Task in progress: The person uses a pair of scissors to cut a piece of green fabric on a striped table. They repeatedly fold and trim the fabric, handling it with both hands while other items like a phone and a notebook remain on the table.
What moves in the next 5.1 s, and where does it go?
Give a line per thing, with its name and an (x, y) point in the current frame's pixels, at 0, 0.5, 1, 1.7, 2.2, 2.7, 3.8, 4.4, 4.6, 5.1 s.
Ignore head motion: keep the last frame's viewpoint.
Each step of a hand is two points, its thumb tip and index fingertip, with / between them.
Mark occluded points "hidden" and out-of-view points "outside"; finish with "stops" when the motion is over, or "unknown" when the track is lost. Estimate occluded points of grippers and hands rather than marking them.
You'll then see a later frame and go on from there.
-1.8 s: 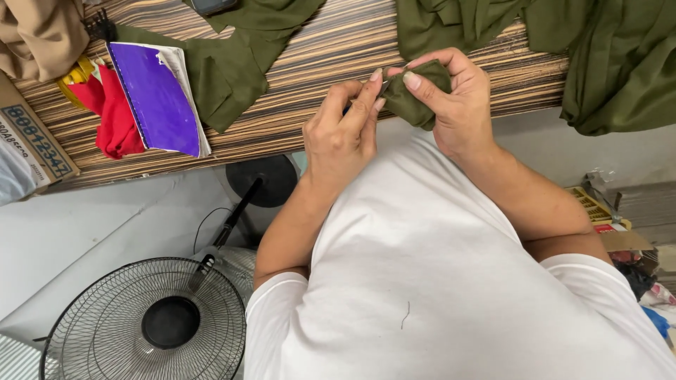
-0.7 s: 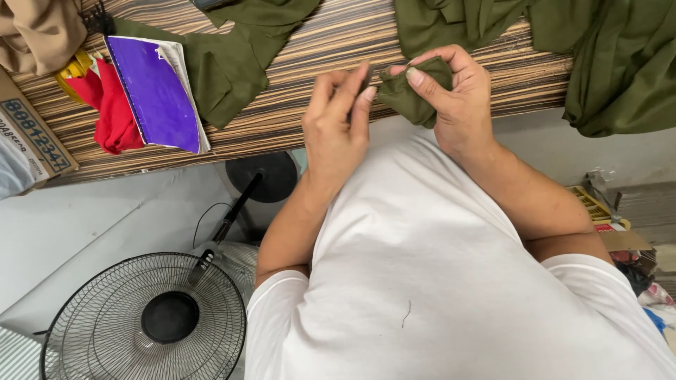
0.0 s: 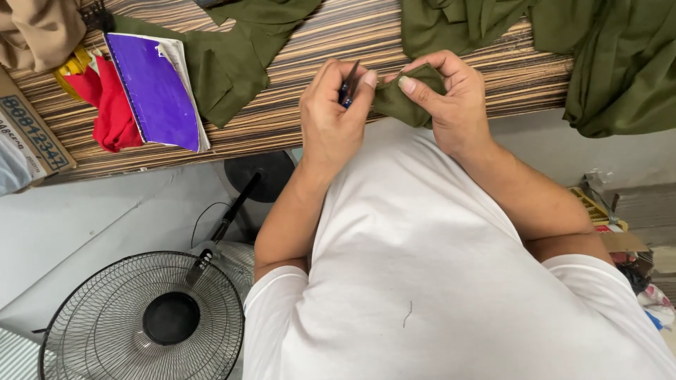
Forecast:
small scissors with blue handle: (349, 87) (365, 102) (370, 94) (365, 97) (345, 85) (327, 73) (391, 101) (390, 97) (390, 94) (384, 96)
left hand: (371, 75)/(368, 82) (384, 101)/(368, 82) (387, 94)/(375, 79) (383, 93)/(375, 80) (370, 77)/(367, 81) (353, 55)/(340, 49) (401, 106)/(393, 86) (399, 101)/(390, 85) (400, 101)/(389, 84) (404, 99)/(387, 79)
right hand: (401, 82)/(408, 72) (408, 71)/(415, 62) (406, 77)/(415, 70) (405, 81)/(414, 74) (423, 68)/(411, 79) (415, 75)/(394, 75) (424, 70)/(394, 64) (423, 69)/(394, 68) (420, 69)/(396, 75) (402, 91)/(394, 83)

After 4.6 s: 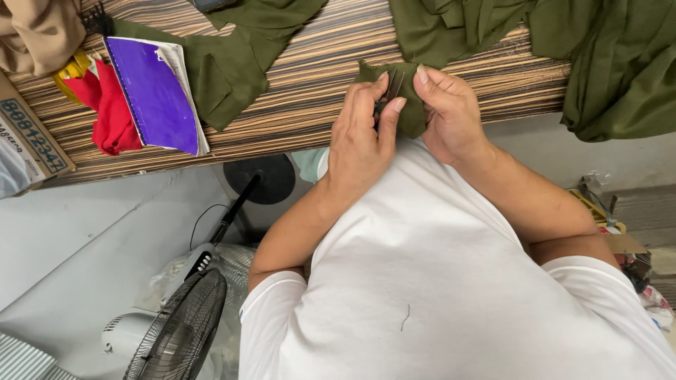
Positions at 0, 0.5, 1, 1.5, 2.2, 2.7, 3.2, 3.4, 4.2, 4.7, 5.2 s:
small scissors with blue handle: (388, 97) (382, 99) (386, 111) (373, 185) (366, 99) (360, 114) (362, 115) (339, 123) (337, 114) (352, 115) (431, 158)
olive green fabric piece: (402, 95) (405, 99) (416, 109) (395, 104) (398, 109) (405, 112) (400, 132) (430, 90) (409, 142) (422, 135) (454, 165)
left hand: (397, 105)/(387, 87) (402, 103)/(385, 82) (405, 114)/(392, 93) (397, 171)/(382, 154) (375, 95)/(367, 97) (382, 103)/(384, 120) (381, 107)/(383, 126) (361, 121)/(361, 136) (377, 123)/(368, 117) (367, 79)/(368, 89) (433, 162)/(428, 151)
right hand: (418, 72)/(394, 79) (400, 95)/(392, 86) (397, 97)/(392, 89) (399, 86)/(401, 88) (403, 95)/(403, 89) (387, 116)/(400, 116) (395, 113)/(396, 117) (465, 65)/(471, 82) (407, 127)/(413, 130) (446, 108)/(436, 116) (487, 150)/(472, 150)

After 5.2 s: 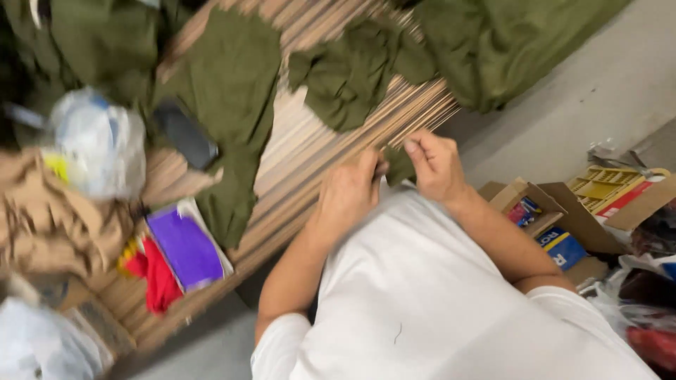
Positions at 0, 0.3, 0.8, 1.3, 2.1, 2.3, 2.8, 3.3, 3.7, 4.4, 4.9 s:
small scissors with blue handle: (378, 169) (389, 189) (406, 219) (373, 207) (304, 177) (293, 180) (300, 185) (308, 191) (311, 192) stops
olive green fabric piece: (397, 165) (443, 168) (442, 219) (388, 207) (334, 208) (335, 190) (312, 177) stops
left hand: (381, 170)/(373, 165) (392, 219)/(392, 213) (405, 224)/(418, 214) (386, 216)/(384, 205) (317, 187)/(318, 188) (307, 185)/(305, 175) (324, 208)/(322, 176) (315, 202)/(310, 171) (320, 202)/(315, 171) stops
right hand: (410, 142)/(403, 149) (496, 133)/(485, 136) (469, 195)/(474, 191) (401, 206)/(400, 204) (345, 203)/(366, 204) (348, 191)/(373, 201) (346, 174)/(368, 180) (334, 177)/(359, 181) (336, 179)/(362, 184) (346, 177)/(368, 184) (341, 181)/(363, 188)

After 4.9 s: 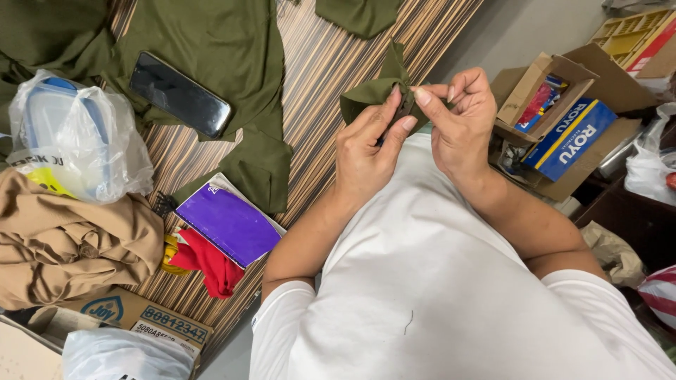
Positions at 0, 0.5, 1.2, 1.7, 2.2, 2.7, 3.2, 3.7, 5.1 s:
small scissors with blue handle: (398, 114) (389, 107) (276, 91) (267, 110) (350, 125) (302, 136) (228, 154) (240, 151) (173, 153)
olive green fabric piece: (383, 95) (379, 92) (374, 85) (348, 71) (401, 70) (371, 130) (295, 114) (240, 107) (196, 73)
left hand: (408, 123)/(398, 91) (400, 115)/(393, 90) (289, 74)/(290, 81) (277, 100)/(264, 104) (353, 129)/(347, 121) (373, 150)/(350, 103) (250, 124)/(238, 125) (262, 133)/(249, 131) (168, 136)/(163, 139)
right hand: (420, 94)/(452, 94) (408, 98)/(447, 107) (451, 69)/(470, 65) (431, 53)/(445, 49) (482, 34)/(488, 37) (372, 140)/(357, 111) (328, 96)/(324, 98) (269, 100)/(269, 99) (221, 65)/(191, 30)

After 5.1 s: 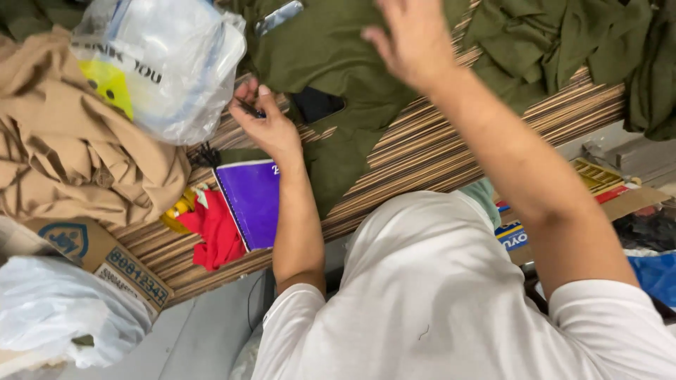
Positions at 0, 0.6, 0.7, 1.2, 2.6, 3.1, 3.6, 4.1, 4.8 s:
small scissors with blue handle: (254, 109) hidden hidden hidden hidden hidden (465, 105) (487, 130) (557, 151)
olive green fabric piece: (333, 47) (326, 59) (331, 61) (332, 56) (430, 55) stops
olive green fabric piece: hidden hidden hidden hidden hidden hidden (517, 120) (529, 130) (582, 147)
black smartphone: (301, 69) (298, 93) (286, 83) (265, 117) (343, 64) stops
left hand: (261, 90)/(250, 88) (338, 105)/(259, 80) (323, 118)/(242, 83) (294, 172)/(233, 149) (518, 258)/(534, 254) (526, 189)/(524, 183) (487, 105)/(467, 95) (511, 128)/(499, 132) (575, 162)/(578, 145)
right hand: (356, 51)/(360, 7) (338, 100)/(343, 25) (340, 104)/(341, 26) (340, 104)/(340, 21) (436, 185)/(436, 171) (583, 79)/(579, 83) (555, 111)/(559, 102) (577, 135)/(583, 102) (599, 149)/(593, 150)

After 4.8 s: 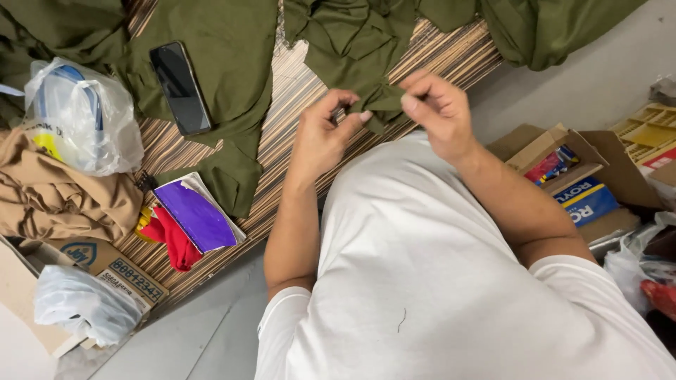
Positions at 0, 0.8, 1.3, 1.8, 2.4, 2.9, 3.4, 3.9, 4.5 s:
small scissors with blue handle: (339, 114) (334, 102) (356, 133) (317, 139) (343, 146) (351, 135) (355, 153) (353, 135) (333, 110)
olive green fabric piece: (378, 103) (393, 105) (393, 169) (413, 83) (396, 116) (391, 117) (401, 100) (396, 142) (408, 138)
left hand: (367, 119)/(361, 103) (355, 87)/(357, 85) (369, 150)/(393, 103) (356, 140)/(331, 142) (373, 134)/(362, 99) (372, 118)/(376, 104) (370, 134)/(373, 129) (377, 132)/(377, 134) (353, 107)/(346, 89)
right hand: (405, 101)/(408, 103) (412, 98)/(406, 110) (402, 197)/(395, 180) (471, 68)/(467, 30) (394, 109)/(399, 93) (399, 132)/(404, 103) (427, 117)/(415, 113) (396, 140)/(411, 125) (398, 118)/(401, 112)

